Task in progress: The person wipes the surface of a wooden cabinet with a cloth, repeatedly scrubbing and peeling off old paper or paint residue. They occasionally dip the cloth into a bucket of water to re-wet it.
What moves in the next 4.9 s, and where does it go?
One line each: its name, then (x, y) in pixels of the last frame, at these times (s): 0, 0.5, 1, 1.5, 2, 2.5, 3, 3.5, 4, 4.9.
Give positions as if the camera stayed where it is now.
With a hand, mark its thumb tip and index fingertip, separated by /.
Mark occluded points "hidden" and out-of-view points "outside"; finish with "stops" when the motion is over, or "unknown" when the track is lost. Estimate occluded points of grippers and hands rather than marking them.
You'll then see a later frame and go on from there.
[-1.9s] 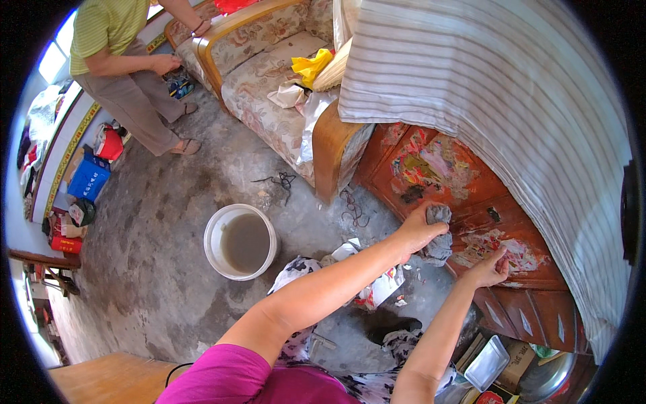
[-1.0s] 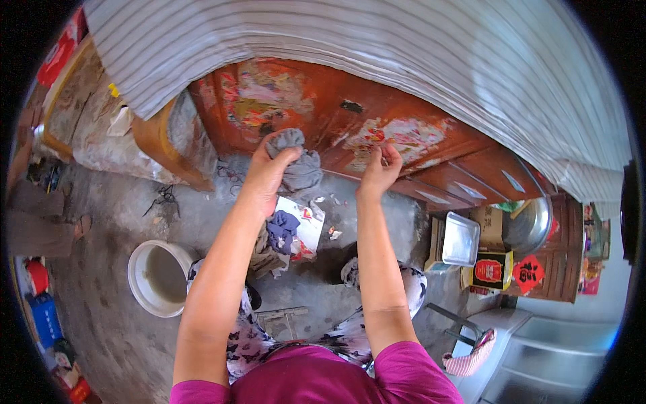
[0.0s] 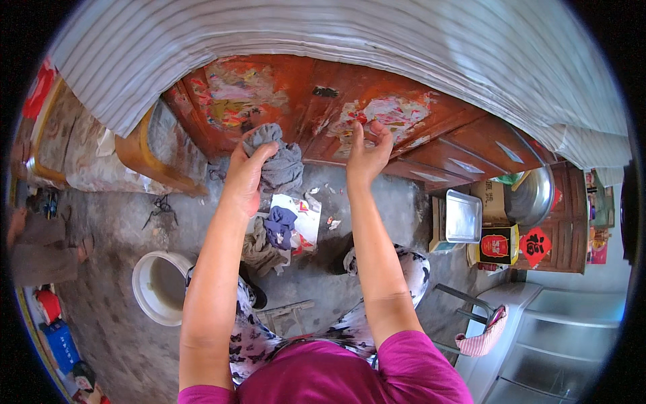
gray cleaning cloth: (277, 157) (278, 158) (279, 162) (279, 163) (281, 163) (278, 164) (278, 162) (261, 155) (264, 158) (313, 159)
left hand: (275, 145)/(267, 131) (275, 144)/(267, 131) (274, 147)/(267, 133) (277, 147)/(269, 134) (278, 147)/(272, 134) (274, 148)/(267, 134) (273, 145)/(266, 130) (242, 133)/(251, 126) (250, 138)/(257, 132) (287, 126)/(294, 117)
right hand: (358, 125)/(373, 127) (326, 172)/(332, 171) (338, 146)/(335, 146) (343, 140)/(340, 144) (340, 138)/(343, 147) (340, 149)/(338, 149) (321, 132)/(317, 137) (318, 137)/(316, 139) (329, 138)/(320, 135) (307, 164)/(322, 150)

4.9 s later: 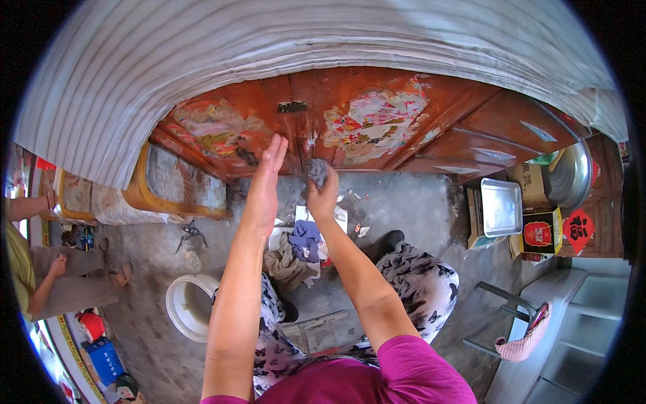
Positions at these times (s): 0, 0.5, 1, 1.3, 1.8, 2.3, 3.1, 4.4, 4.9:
gray cleaning cloth: (318, 172) (306, 157) (369, 94) (348, 167) (418, 128) (357, 199) (363, 179) (312, 185) (362, 182)
right hand: (312, 178)/(326, 161) (297, 178)/(300, 154) (344, 121)/(368, 97) (328, 178)/(340, 163) (400, 129)/(421, 126) (369, 190)/(380, 188) (372, 166)/(371, 161) (317, 177)/(324, 182) (362, 174)/(360, 175)

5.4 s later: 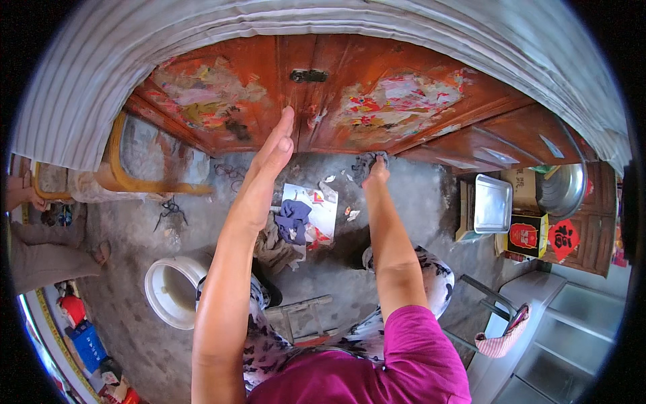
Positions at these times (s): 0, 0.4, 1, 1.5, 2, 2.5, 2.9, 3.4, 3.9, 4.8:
gray cleaning cloth: (366, 165) (308, 156) (315, 152) (296, 167) (314, 153) (325, 147) (350, 90) (358, 120) (340, 154) (369, 160)
left hand: (289, 140)/(289, 116) (289, 137)/(292, 115) (292, 136)/(300, 114) (273, 131)/(292, 115) (272, 129)/(295, 114) unknown
right hand: (374, 153)/(373, 158) (310, 152)/(304, 148) (307, 151)/(302, 145) (306, 150)/(293, 144) (335, 129)/(329, 123) (320, 156)/(333, 141) (343, 108)/(359, 81) (357, 131)/(378, 112) (342, 160)/(344, 145) (380, 157)/(394, 145)

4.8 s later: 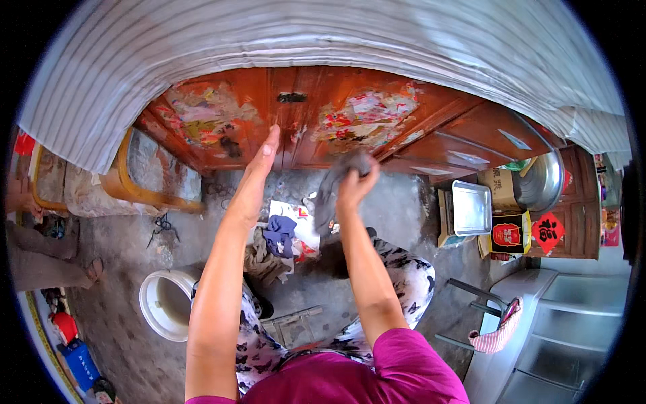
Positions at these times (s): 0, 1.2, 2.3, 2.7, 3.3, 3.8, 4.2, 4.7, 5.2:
gray cleaning cloth: (343, 172) (400, 153) (418, 136) (451, 119) (456, 106) (522, 141) (490, 130) (546, 146) (550, 151)
right hand: (353, 168)/(365, 156) (397, 155)/(410, 146) (409, 146)/(428, 132) (471, 128)/(465, 111) (451, 117)/(473, 103) (517, 142)/(528, 145) (489, 139)/(503, 128) (544, 146)/(543, 146) (550, 146)/(550, 149)

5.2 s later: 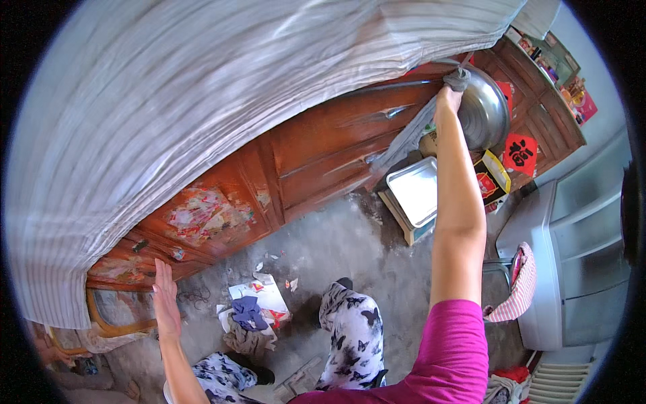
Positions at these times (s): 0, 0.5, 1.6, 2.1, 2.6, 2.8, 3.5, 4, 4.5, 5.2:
gray cleaning cloth: (454, 81) (338, 130) (448, 69) (436, 70) (394, 113) (371, 66) (347, 80) (293, 132) (160, 222) (215, 149)
striped gray curtain: (177, 96) (177, 96) (177, 96) (177, 96) (111, 75) (47, 115) (122, 62) (121, 77) (117, 80) (115, 78)
right hand: (449, 77)/(454, 78) (373, 124)/(372, 98) (446, 73)/(457, 56) (434, 72)/(441, 56) (394, 96)/(410, 71) (359, 82)/(373, 49) (338, 86)/(346, 60) (305, 108)/(316, 67) (156, 202)/(129, 202) (210, 165)/(175, 143)

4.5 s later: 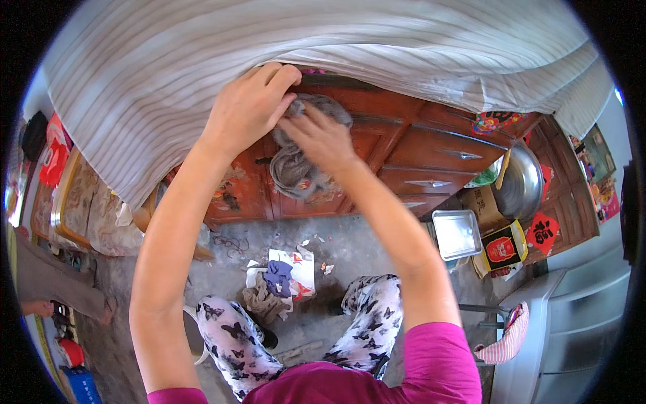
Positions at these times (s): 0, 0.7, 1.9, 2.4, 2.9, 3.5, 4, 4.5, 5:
gray cleaning cloth: (303, 149) (370, 125) (360, 133) (383, 142) (298, 127) (281, 113) (387, 120) (276, 130) (228, 132)
striped gray curtain: (278, 35) (273, 34) (286, 43) (294, 47) (286, 45) (285, 50) (278, 45) (271, 42) (278, 39)
left hand: (290, 95)/(297, 80) (280, 77)/(286, 62) (245, 93)/(248, 77) (241, 95)/(243, 78) (244, 95)/(246, 79) (246, 93)/(248, 77) (250, 82)/(254, 76) (249, 75)/(255, 74) (245, 76)/(248, 74)
right hand: (306, 136)/(289, 122) (356, 134)/(352, 106) (329, 143)/(315, 112) (402, 138)/(391, 120) (311, 138)/(289, 121) (303, 118)/(289, 98) (386, 119)/(387, 103) (291, 123)/(274, 114) (249, 121)/(238, 112)

